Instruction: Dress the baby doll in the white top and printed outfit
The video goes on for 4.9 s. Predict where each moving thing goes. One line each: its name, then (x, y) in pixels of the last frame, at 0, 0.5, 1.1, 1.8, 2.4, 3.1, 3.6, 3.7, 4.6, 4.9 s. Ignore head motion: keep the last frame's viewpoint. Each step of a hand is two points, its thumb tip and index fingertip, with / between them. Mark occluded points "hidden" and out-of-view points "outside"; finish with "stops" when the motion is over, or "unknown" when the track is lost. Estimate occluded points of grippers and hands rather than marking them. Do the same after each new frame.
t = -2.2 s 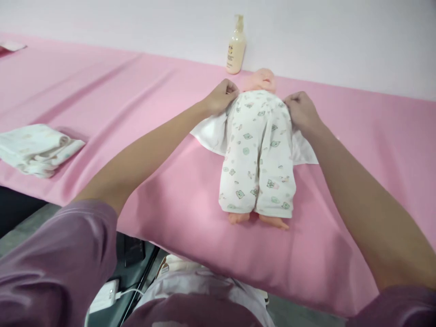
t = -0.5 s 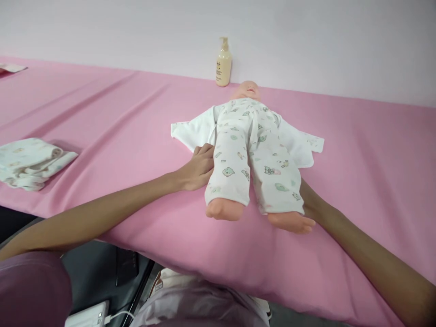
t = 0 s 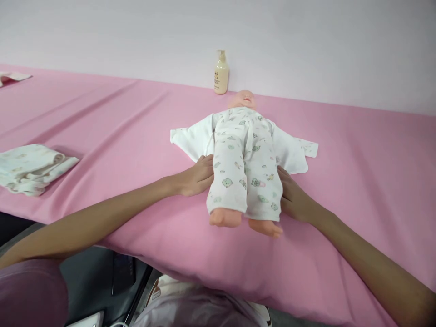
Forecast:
baby doll: (245, 145) (243, 148) (242, 155) stops
white printed baby top: (204, 136) (204, 136) (200, 141) (204, 134) (226, 124) (237, 125) (233, 124) (233, 124) (259, 142) (256, 140)
printed baby pants: (245, 163) (242, 167) (241, 181) stops
right hand: (263, 187)/(250, 186) (271, 189)/(259, 187) (252, 124)/(245, 137) (198, 104)/(208, 109) (211, 104)/(219, 103) (244, 105)/(248, 108) (268, 117)/(274, 121) (279, 127)/(285, 131) (299, 167)/(315, 177) (309, 150)/(315, 159)

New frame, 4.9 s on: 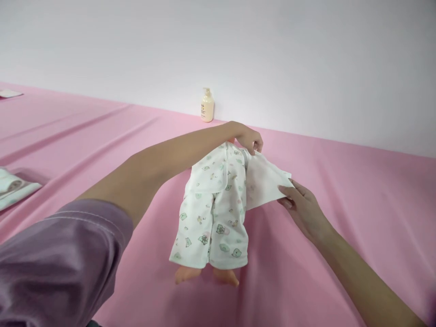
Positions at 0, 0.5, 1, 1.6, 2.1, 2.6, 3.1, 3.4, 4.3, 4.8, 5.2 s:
white printed baby top: (230, 171) (219, 165) (220, 168) (213, 163) (213, 166) (218, 170) stops
left hand: (252, 157)/(257, 155) (224, 138)/(228, 137) (225, 131)/(228, 130) (204, 187)/(202, 185) (206, 162)/(208, 165) (222, 165)/(221, 161) (222, 166)/(222, 164) (222, 164)/(221, 163) (221, 163)/(219, 161) (224, 165)/(218, 162) (220, 163)/(217, 163)
right hand: (276, 184)/(283, 192) (226, 189)/(221, 173) (232, 199)/(221, 198) (226, 190)/(227, 194) (216, 168)/(232, 173) (224, 163)/(234, 169) (221, 171)/(226, 165) (223, 174)/(227, 163) (218, 165)/(225, 165) (220, 166)/(223, 166) (220, 166)/(221, 167)

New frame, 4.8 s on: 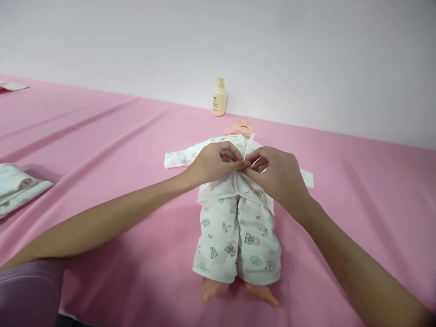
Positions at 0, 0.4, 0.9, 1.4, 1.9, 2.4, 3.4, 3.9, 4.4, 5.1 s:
left hand: (249, 166)/(240, 162) (244, 162)/(240, 163) (246, 160)/(236, 155) (240, 159)/(237, 156) (239, 167)/(233, 164) (235, 199)/(232, 184) (237, 144)/(238, 144) (246, 152)/(244, 149) (248, 150)/(242, 149) (246, 150)/(241, 146)
right hand: (243, 166)/(246, 167) (243, 166)/(244, 167) (238, 167)/(247, 165) (239, 164)/(245, 166) (236, 186)/(249, 168) (259, 181)/(260, 184) (238, 148)/(253, 155) (246, 152)/(252, 154) (251, 155)/(249, 150) (245, 148)/(247, 147)

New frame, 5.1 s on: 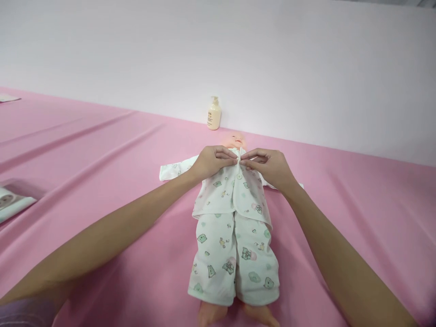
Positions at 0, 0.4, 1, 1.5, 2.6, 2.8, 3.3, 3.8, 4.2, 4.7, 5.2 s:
left hand: (240, 163)/(236, 159) (238, 161)/(234, 159) (239, 161)/(235, 160) (237, 160)/(234, 157) (235, 157)/(232, 151) (232, 151)/(234, 147) (235, 147)/(237, 149) (234, 149)/(235, 147) (239, 151)/(233, 149) (236, 150)/(233, 151) (234, 149)/(230, 144)
right hand: (240, 161)/(242, 160) (235, 162)/(241, 160) (234, 162)/(240, 163) (234, 162)/(240, 161) (245, 150)/(243, 153) (241, 151)/(238, 150) (239, 146)/(240, 146) (234, 151)/(236, 151) (236, 149)/(236, 150) (237, 151)/(237, 150) (236, 152)/(236, 150)

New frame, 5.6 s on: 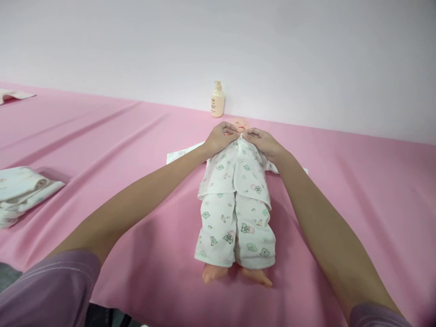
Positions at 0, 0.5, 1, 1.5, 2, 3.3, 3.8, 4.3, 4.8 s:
white printed baby top: (236, 167) (237, 167) (235, 163) (236, 160) stops
left hand: (239, 135)/(236, 131) (240, 136)/(238, 134) (238, 139)/(234, 134) (240, 137)/(231, 138) (239, 137)/(238, 135) (187, 161)/(187, 149) (185, 154)/(183, 145) unknown
right hand: (239, 135)/(242, 136) (239, 134)/(242, 134) (237, 135)/(241, 134) (241, 136)/(244, 133) (240, 139)/(243, 138) (277, 169)/(283, 168) (283, 171)/(289, 166) (297, 168)/(298, 170) (301, 169)/(302, 166)

